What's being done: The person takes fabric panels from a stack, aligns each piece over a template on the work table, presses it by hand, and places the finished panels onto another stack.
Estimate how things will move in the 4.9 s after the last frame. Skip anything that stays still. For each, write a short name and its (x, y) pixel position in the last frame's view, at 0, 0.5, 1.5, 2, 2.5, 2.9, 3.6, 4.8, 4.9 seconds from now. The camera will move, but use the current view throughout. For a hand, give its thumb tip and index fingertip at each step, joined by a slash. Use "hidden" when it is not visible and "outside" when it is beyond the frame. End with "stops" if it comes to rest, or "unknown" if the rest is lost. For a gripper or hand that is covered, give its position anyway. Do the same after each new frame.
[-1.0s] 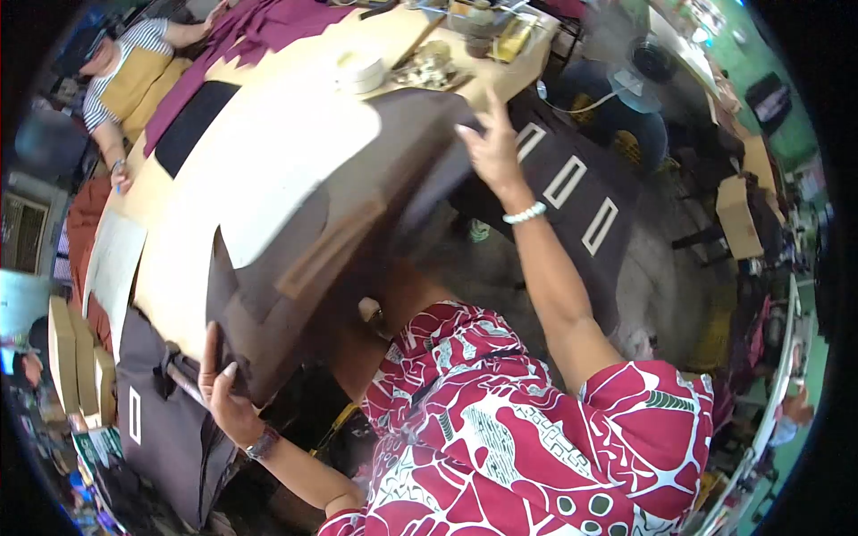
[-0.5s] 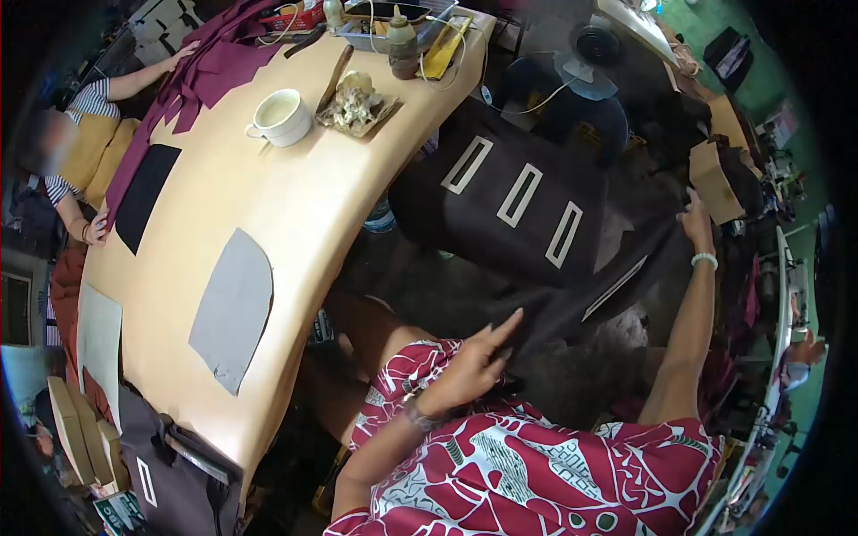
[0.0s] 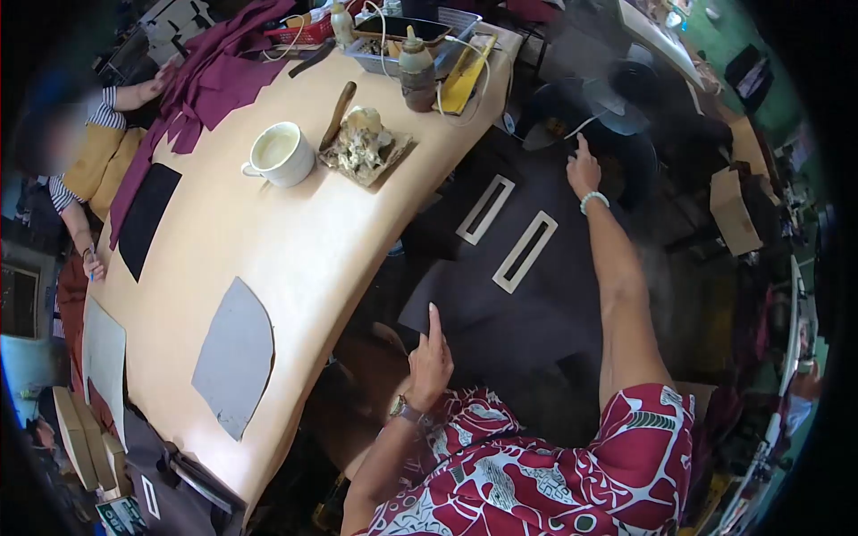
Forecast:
dark brown fabric panel with a rectangular slot: (516, 275) (484, 240) (436, 469) stops
dark brown fabric panel with a rectangular slot: (164, 501) (164, 501) (164, 501) (177, 526) (178, 527) (157, 509) (192, 523) (252, 389) (252, 385)
left hand: (443, 341)/(428, 304) (416, 295)/(388, 268) (232, 461)/(210, 454) (188, 493)/(175, 496) (173, 508)/(170, 501) outside/(161, 528) (199, 496)/(194, 480) (254, 424)/(219, 414) (256, 425)/(220, 412)
right hand: (570, 158)/(579, 133) (528, 127)/(540, 104) (257, 303)/(236, 261) (192, 494)/(157, 464) (184, 485)/(159, 440) (190, 491)/(162, 456) (155, 436)/(129, 396) (266, 199)/(243, 148) (269, 162)/(258, 118)

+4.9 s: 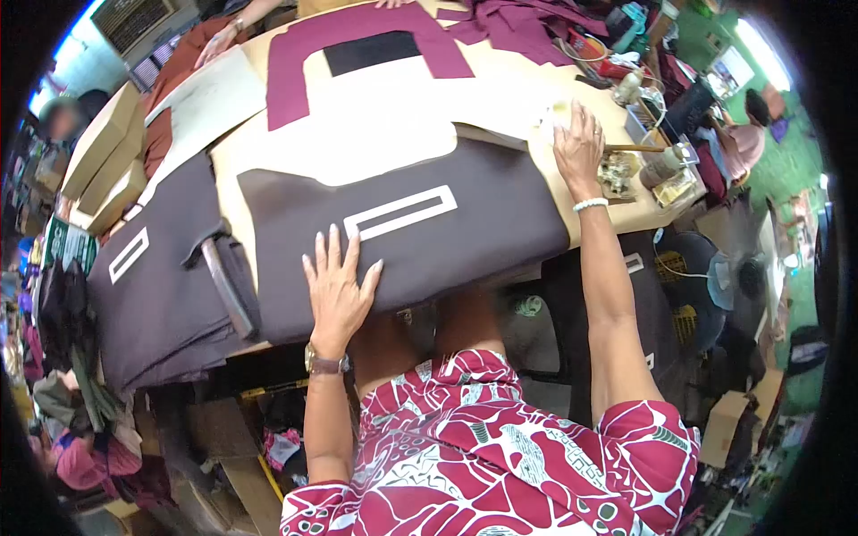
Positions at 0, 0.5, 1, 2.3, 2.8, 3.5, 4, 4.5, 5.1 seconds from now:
dark brown fabric panel with a rectangular slot: (405, 236) (413, 226) (403, 236) (390, 250) (382, 247) (405, 243) (391, 240) (525, 308) (620, 396)
left hand: (376, 267)/(353, 230) (375, 266)/(353, 229) (376, 265)/(352, 228) (372, 266)/(345, 230) (291, 269)/(265, 248) (279, 244)/(259, 246) (236, 214)/(225, 172) (374, 334)/(383, 285) (542, 396)/(573, 373)
right hand: (553, 127)/(573, 101) (556, 118)/(575, 110) (569, 144)/(552, 126) (451, 222)/(435, 185) (382, 244)/(365, 207) (515, 181)/(539, 151) (507, 159)/(531, 136) (624, 271)/(651, 255) (689, 380)/(706, 366)

